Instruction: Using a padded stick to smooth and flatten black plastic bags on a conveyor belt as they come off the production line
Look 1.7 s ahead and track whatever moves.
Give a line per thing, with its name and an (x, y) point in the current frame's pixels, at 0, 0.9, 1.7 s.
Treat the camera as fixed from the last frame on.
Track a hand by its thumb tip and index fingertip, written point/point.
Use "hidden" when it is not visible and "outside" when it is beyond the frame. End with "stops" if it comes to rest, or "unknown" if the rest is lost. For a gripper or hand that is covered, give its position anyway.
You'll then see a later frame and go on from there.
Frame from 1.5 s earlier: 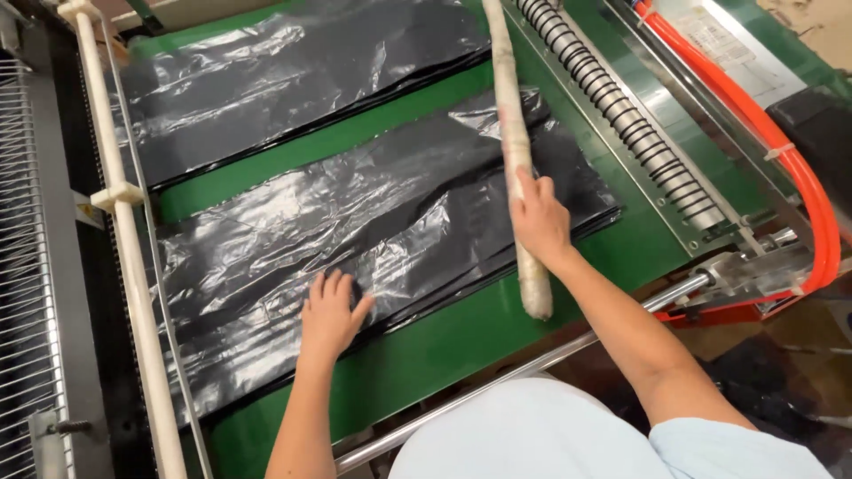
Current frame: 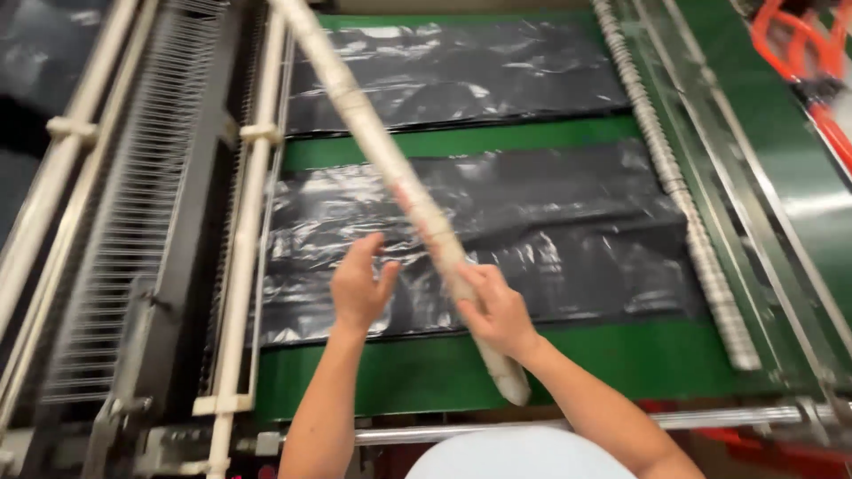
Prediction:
long white padded stick: (393, 169) (345, 175) (354, 173)
left hand: (396, 261)/(381, 235) (400, 278)/(381, 233) (410, 277)/(388, 237)
right hand: (461, 304)/(457, 269) (453, 322)/(443, 291) (453, 324)/(439, 295)

